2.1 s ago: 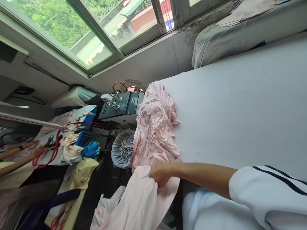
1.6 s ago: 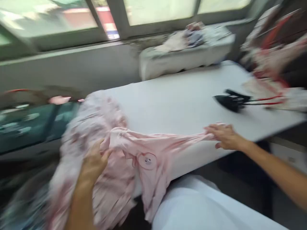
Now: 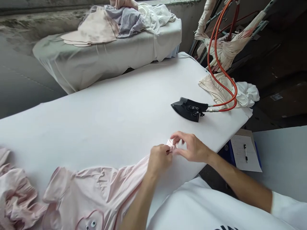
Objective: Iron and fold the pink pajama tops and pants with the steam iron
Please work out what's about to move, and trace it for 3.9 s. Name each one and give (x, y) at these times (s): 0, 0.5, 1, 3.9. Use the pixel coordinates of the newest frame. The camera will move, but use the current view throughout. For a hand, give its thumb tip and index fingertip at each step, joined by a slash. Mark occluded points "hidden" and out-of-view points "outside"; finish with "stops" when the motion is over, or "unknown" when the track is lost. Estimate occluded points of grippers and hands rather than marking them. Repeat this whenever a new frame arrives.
pink pajama top with heart patch: (98, 198) outside (95, 224) (99, 222)
right hand: (170, 152)/(167, 141) (139, 166)/(140, 169) (176, 154)/(168, 153) (181, 145)/(178, 141)

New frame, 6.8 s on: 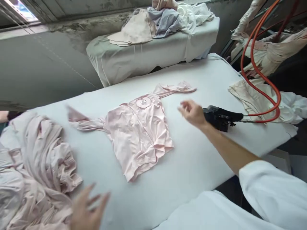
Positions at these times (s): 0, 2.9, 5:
pink pajama top with heart patch: (139, 131) (144, 158) (143, 149)
right hand: (175, 112)/(176, 105) (212, 161)/(215, 166) unknown

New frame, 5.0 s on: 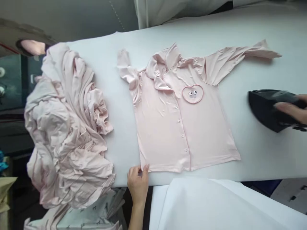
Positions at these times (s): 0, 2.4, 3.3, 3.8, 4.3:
pink pajama top with heart patch: (177, 118) hidden (179, 123) (180, 136) (187, 164)
black steam iron: hidden (238, 123) (284, 126) (306, 87) (306, 87)

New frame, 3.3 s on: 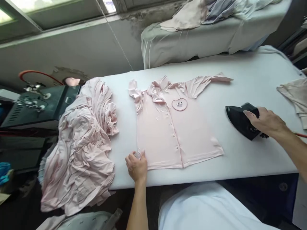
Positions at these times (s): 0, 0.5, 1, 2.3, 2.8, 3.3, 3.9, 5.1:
pink pajama top with heart patch: (172, 128) (171, 134) (179, 163) (171, 160) stops
black steam iron: (246, 121) (253, 99) stops
left hand: (141, 153)/(135, 155) (139, 173)/(140, 181) unknown
right hand: (244, 113)/(253, 119) (216, 158)/(221, 168) (266, 140)/(268, 134) (194, 131)/(193, 133) (187, 126)/(187, 125) (186, 129)/(183, 127) (186, 127)/(179, 127) (157, 130)/(160, 120)

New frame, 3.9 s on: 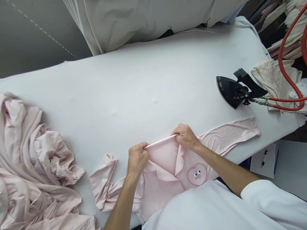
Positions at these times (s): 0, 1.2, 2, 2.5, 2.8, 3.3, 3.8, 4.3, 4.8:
pink pajama top with heart patch: (169, 180) (169, 180) (168, 177) (175, 172) (173, 174) (165, 177) (171, 177) (159, 183) (165, 178)
black steam iron: (236, 89) (236, 89) (236, 89) (236, 89) (236, 89) (236, 89) (237, 90) (182, 164) (165, 135)
left hand: (144, 153)/(154, 148) (138, 165)/(138, 171) (139, 176)/(135, 173) (187, 136)/(182, 132) (184, 135)/(182, 133) (188, 184)/(186, 165) (165, 136)/(158, 134) (166, 130)/(156, 132) (144, 139)/(145, 143)
right hand: (178, 139)/(170, 140) (144, 157)/(144, 137) (197, 140)/(198, 135) (194, 128)/(198, 132) (195, 143)/(200, 149) (189, 152)/(193, 154) (233, 77)/(235, 78) (191, 152)/(193, 162) (160, 152)/(168, 142)

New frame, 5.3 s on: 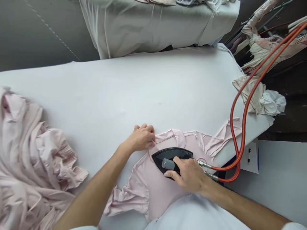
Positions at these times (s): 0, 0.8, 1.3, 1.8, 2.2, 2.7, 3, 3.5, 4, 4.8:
pink pajama top with heart patch: (163, 182) (171, 180) (177, 164) (172, 160) (176, 167) (176, 167) (175, 167) (176, 168) (176, 166) (172, 165)
black steam iron: (173, 162) (189, 170) (183, 123) (170, 116) (185, 100) (185, 100) (185, 100) (185, 100) (182, 101) (170, 120)
left hand: (153, 143)/(153, 144) (171, 133)/(169, 129) (160, 134)/(157, 134) (154, 140)/(149, 136) (156, 144)/(157, 143) (157, 145)/(159, 145) (157, 146)/(156, 149) (154, 146)/(159, 146) (160, 136)/(156, 140) (150, 139)/(145, 142)
right hand: (167, 172)/(178, 170) (189, 185)/(197, 177) (182, 132)/(188, 126) (167, 120)/(175, 115) (171, 135)/(171, 131) (173, 132)/(175, 133) (172, 132)/(174, 133) (175, 136)/(172, 136) (179, 99)/(179, 87) (168, 134)/(176, 124)

